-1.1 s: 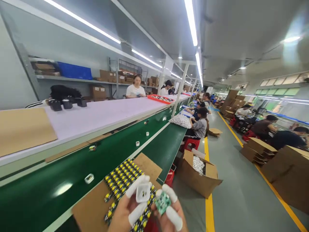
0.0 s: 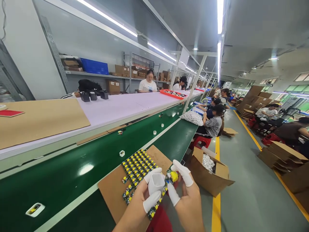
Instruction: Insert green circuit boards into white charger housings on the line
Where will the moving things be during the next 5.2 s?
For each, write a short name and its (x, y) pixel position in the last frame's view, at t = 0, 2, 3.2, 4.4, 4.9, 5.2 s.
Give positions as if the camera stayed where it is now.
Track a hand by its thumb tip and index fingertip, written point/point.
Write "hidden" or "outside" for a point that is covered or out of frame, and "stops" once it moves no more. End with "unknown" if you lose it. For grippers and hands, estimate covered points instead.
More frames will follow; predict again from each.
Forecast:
white charger housing: (156, 184) (167, 189) (154, 212) (149, 207) (149, 207) (146, 207)
green circuit board: (172, 176) (177, 197) hidden (150, 208) (150, 207) (148, 211)
left hand: (161, 190)/(162, 170) (159, 206)/(154, 194) (165, 226)/(154, 215) (154, 222)/(152, 194) (153, 221)/(151, 196) (148, 214)/(153, 196)
right hand: (171, 182)/(171, 162) (182, 198)/(178, 190) unknown

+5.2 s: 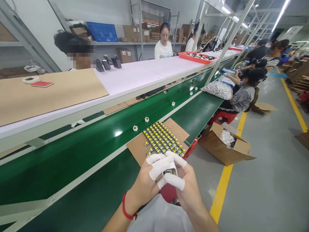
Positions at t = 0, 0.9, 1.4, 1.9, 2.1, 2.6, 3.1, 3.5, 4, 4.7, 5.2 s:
white charger housing: (169, 173) (95, 149) (85, 149) (84, 159) stops
white charger housing: hidden hidden hidden hidden hidden outside (101, 213) (97, 211) (107, 218) (104, 229) (117, 211)
green circuit board: hidden hidden hidden hidden (152, 172) (145, 178) (120, 192) (118, 206) (125, 198) (131, 213) (133, 209)
left hand: (169, 174)/(174, 162) (120, 155)/(125, 151) (98, 151)/(97, 152) (103, 175)/(101, 172) (96, 224)/(99, 215) outside (101, 209)/(104, 216) (81, 217)/(100, 197) (100, 222)/(115, 198) outside/(102, 209) (114, 227)/(121, 193)
right hand: (163, 176)/(165, 154) (177, 160)/(177, 159) (171, 171)/(168, 172) (154, 170)/(152, 170) (150, 174)/(150, 172) (141, 182)/(145, 173) (122, 189)/(121, 180) (116, 210)/(103, 205) (124, 205)/(119, 182) (133, 221)/(131, 194) (134, 218)/(136, 189)

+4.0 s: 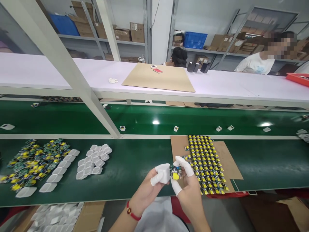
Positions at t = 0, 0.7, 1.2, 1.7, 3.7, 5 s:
white charger housing: (164, 173) (174, 181) (182, 177) (186, 198) (179, 165) (160, 130)
green circuit board: (176, 173) (191, 189) (191, 188) (197, 205) (178, 170) hidden
left hand: (163, 172)/(169, 166) (171, 190)/(173, 166) (178, 185)/(181, 167) (186, 221)/(188, 187) (179, 174)/(179, 169) (155, 143)/(154, 144)
right hand: (173, 176)/(176, 157) (189, 196)/(196, 176) (193, 195)/(195, 175) (262, 164)/(251, 162) (197, 172)/(187, 163) (207, 178)/(200, 176)

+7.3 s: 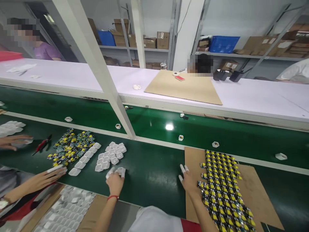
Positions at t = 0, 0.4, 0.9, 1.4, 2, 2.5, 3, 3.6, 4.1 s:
white charger housing: (120, 172) (164, 182) (176, 176) (180, 178) (181, 183) (196, 191) (204, 204) (202, 208) (204, 211)
green circuit board: (185, 171) (178, 176) (193, 189) (197, 188) (213, 198) (215, 224) (224, 219) (215, 220) (215, 221)
left hand: (123, 174)/(122, 174) (163, 179)/(162, 178) (176, 168)/(183, 170) (178, 167)/(188, 171) (181, 189)/(181, 162) (196, 195)/(198, 184) (204, 221)/(207, 193) (208, 228)/(210, 197) (207, 231)/(210, 200)
right hand: (182, 175)/(181, 167) (177, 176)/(178, 171) (190, 190)/(197, 179) (193, 194)/(201, 177) (210, 200)/(211, 184) outside/(216, 200) outside/(236, 216) outside/(223, 211) outside/(222, 214)

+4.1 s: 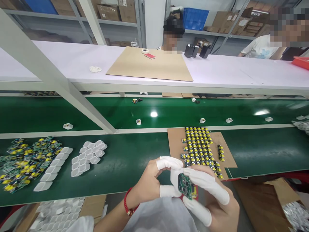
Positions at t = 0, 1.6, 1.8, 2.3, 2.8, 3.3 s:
white charger housing: (179, 180) (177, 178) (178, 176) (181, 178) (169, 150) (158, 140)
green circuit board: (186, 186) (180, 179) (182, 177) (182, 178) hidden hidden
left hand: (182, 194)/(183, 170) (184, 191)/(182, 169) (186, 188)/(183, 171) (182, 183)/(190, 169) (166, 146)/(168, 146) (156, 136)/(157, 136)
right hand: (186, 196)/(190, 179) (303, 161)/(274, 152) (305, 160)/(276, 151) (298, 156)/(280, 152) unknown

